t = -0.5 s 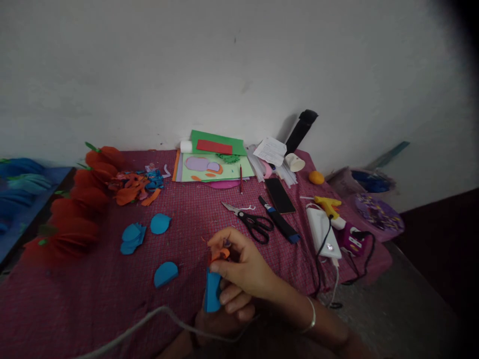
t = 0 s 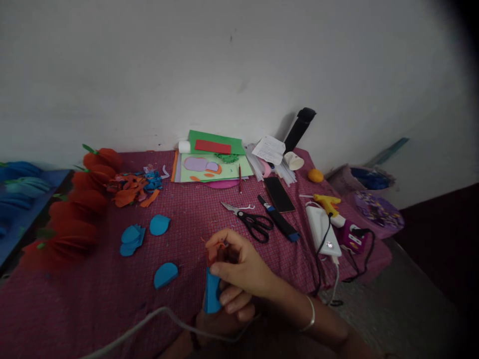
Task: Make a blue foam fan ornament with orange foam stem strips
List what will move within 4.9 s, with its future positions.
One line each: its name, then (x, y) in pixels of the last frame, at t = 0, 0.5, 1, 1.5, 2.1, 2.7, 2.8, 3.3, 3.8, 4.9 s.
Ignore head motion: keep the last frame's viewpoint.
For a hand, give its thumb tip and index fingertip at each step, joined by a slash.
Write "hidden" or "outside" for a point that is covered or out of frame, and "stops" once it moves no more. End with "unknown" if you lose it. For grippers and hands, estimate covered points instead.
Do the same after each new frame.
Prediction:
folded blue foam stack: hidden (217, 278) (217, 250) (214, 251) (219, 255) (222, 255) (224, 256) (221, 255) (218, 254) (219, 259)
orange foam stem strips: (213, 253) (213, 246) (212, 234) (215, 236) (220, 231) (218, 235) (218, 234) (218, 235) (218, 236) (208, 242)
right hand: (208, 272)/(209, 249) (227, 238)/(222, 229) (228, 251)/(226, 240) (219, 250)/(221, 234) (225, 246)/(227, 246) (232, 237)/(228, 243) (227, 245)/(225, 246) (226, 245)/(227, 248) (223, 251)/(221, 246) (233, 237)/(231, 241)

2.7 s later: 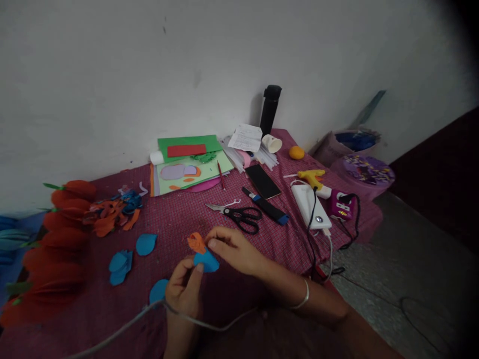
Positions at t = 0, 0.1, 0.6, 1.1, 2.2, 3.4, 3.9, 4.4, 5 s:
folded blue foam stack: (207, 261) (207, 263) (205, 262) (202, 261) (205, 265) (202, 267) (201, 271) (203, 270) outside
orange foam stem strips: (197, 243) (197, 242) (199, 242) (199, 244) (192, 252) (212, 275) (205, 264) (192, 251) outside
left hand: (203, 263)/(202, 267) (203, 262)/(202, 266) (202, 262)/(202, 266) (202, 262)/(202, 266) (200, 267)/(200, 269) (193, 276)/(199, 272) (198, 276)/(203, 270) (201, 269)/(200, 277) outside
right hand: (208, 242)/(208, 249) (205, 252)/(205, 252) (206, 251)/(207, 254) (202, 259)/(200, 254) (207, 243)/(209, 246) (219, 261)/(208, 271) (222, 260)/(206, 266) (210, 247)/(203, 248) (174, 287)/(170, 290)

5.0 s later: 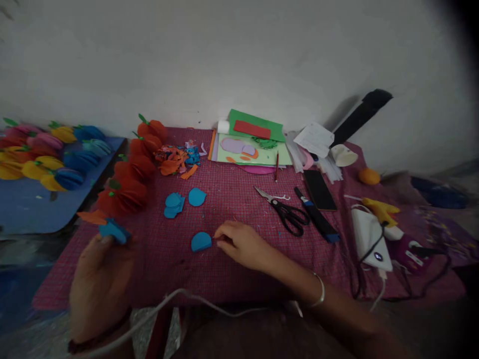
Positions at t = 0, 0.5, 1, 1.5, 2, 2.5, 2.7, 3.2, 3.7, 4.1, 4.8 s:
folded blue foam stack: (114, 231) (130, 229) (137, 230) (149, 229) (141, 237) (148, 233) (150, 233) (159, 228) (233, 195) (236, 202) (236, 205)
orange foam stem strips: (94, 217) (114, 216) (123, 215) (136, 215) (129, 218) (137, 218) (139, 218) (146, 212) (230, 181) (234, 188) (234, 190)
folded blue foam stack: (201, 241) (197, 243) (196, 244) (199, 244) (197, 246) (198, 245) (199, 245) (221, 219) (248, 210) (247, 208) (255, 208)
left hand: (112, 232)/(110, 232) (128, 234)/(123, 233) (136, 234)/(133, 233) (147, 231)/(145, 231) (143, 239)/(143, 236) (151, 234)/(150, 233) (152, 235)/(154, 232) (162, 227)/(160, 225) (232, 198)/(227, 197) (235, 202)/(235, 202) (236, 204)/(232, 207)
right hand: (220, 243)/(216, 243) (205, 250)/(205, 248) (202, 249)/(202, 245) (200, 241)/(197, 231) (201, 242)/(197, 234) (202, 245)/(200, 234) (202, 246)/(201, 238) (225, 223)/(222, 222) (249, 214)/(250, 210) (252, 210)/(250, 212) (256, 207)/(257, 208)

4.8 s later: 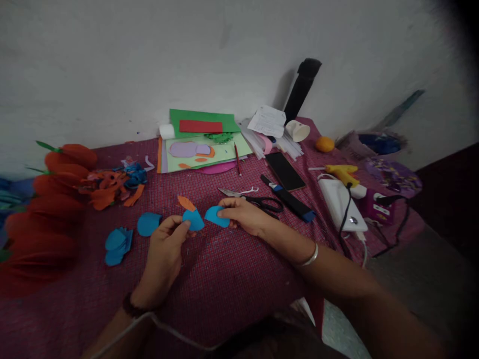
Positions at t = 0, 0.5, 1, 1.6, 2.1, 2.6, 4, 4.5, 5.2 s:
folded blue foam stack: (193, 220) (191, 222) (194, 220) (186, 204) (202, 197) (203, 195) (207, 221) (184, 209) (204, 217)
orange foam stem strips: (186, 203) (185, 205) (184, 204) (173, 193) (190, 187) (191, 184) (204, 202) (176, 191) (196, 197)
folded blue foam stack: (217, 216) (216, 217) (211, 218) (211, 218) (209, 219) (207, 218) (216, 225) (222, 206) (214, 216)
left hand: (192, 220)/(189, 224) (190, 223)/(188, 227) (192, 223)/(187, 221) (185, 208)/(177, 211) (204, 199)/(197, 203) (205, 198)/(199, 200) (206, 221)/(209, 216) (186, 210)/(187, 206) (203, 216)/(206, 211)
right hand: (217, 215)/(220, 215) (216, 216)/(219, 216) (214, 217)/(215, 219) (216, 218)/(215, 218) (216, 217)/(211, 217) (216, 216)/(211, 218) (220, 223)/(213, 219) (225, 208)/(227, 207) (221, 217)/(221, 217)

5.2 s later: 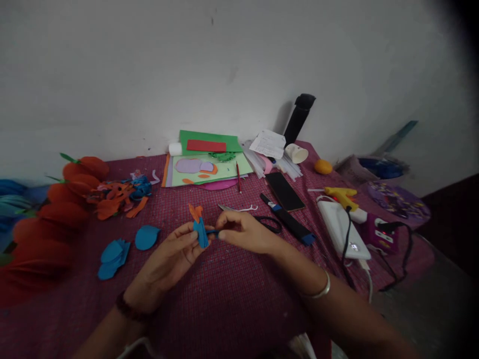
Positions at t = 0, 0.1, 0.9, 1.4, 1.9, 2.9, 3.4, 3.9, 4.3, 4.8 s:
folded blue foam stack: (201, 233) (204, 237) (192, 224) (196, 221) (194, 224) (200, 232) (195, 223) (202, 225) (207, 225) (213, 226)
orange foam stem strips: (195, 212) (199, 215) (181, 207) (181, 210) (179, 209) (194, 216) (187, 209) (203, 215) (205, 215) (201, 219)
folded blue foam stack: (212, 232) (220, 236) (225, 212) (206, 230) (207, 236) (207, 243) (216, 225) (213, 231) (215, 231) (208, 235)
left hand: (201, 232)/(204, 227) (202, 236)/(206, 230) (189, 225)/(190, 227) (200, 231)/(193, 229) (195, 228)/(188, 225) (199, 235)/(197, 236) (197, 227)/(194, 231) (208, 237)/(205, 241) (212, 236)/(212, 236) (206, 240)/(207, 237)
right hand: (218, 234)/(218, 234) (221, 222)/(215, 231) (228, 211)/(230, 217) (216, 232)/(217, 236) (215, 236)/(215, 236) (212, 247)/(214, 246) (221, 224)/(225, 228) (215, 230)/(221, 231) (217, 229)/(223, 230) (220, 234)/(221, 237)

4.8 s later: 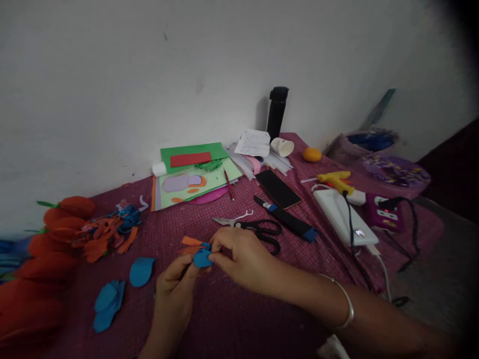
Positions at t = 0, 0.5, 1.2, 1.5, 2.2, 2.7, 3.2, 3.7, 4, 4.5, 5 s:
orange foam stem strips: (192, 241) (187, 249) (189, 251) (195, 238) (197, 234) (196, 238) (195, 240) (195, 239) (192, 241) (192, 241) (192, 236)

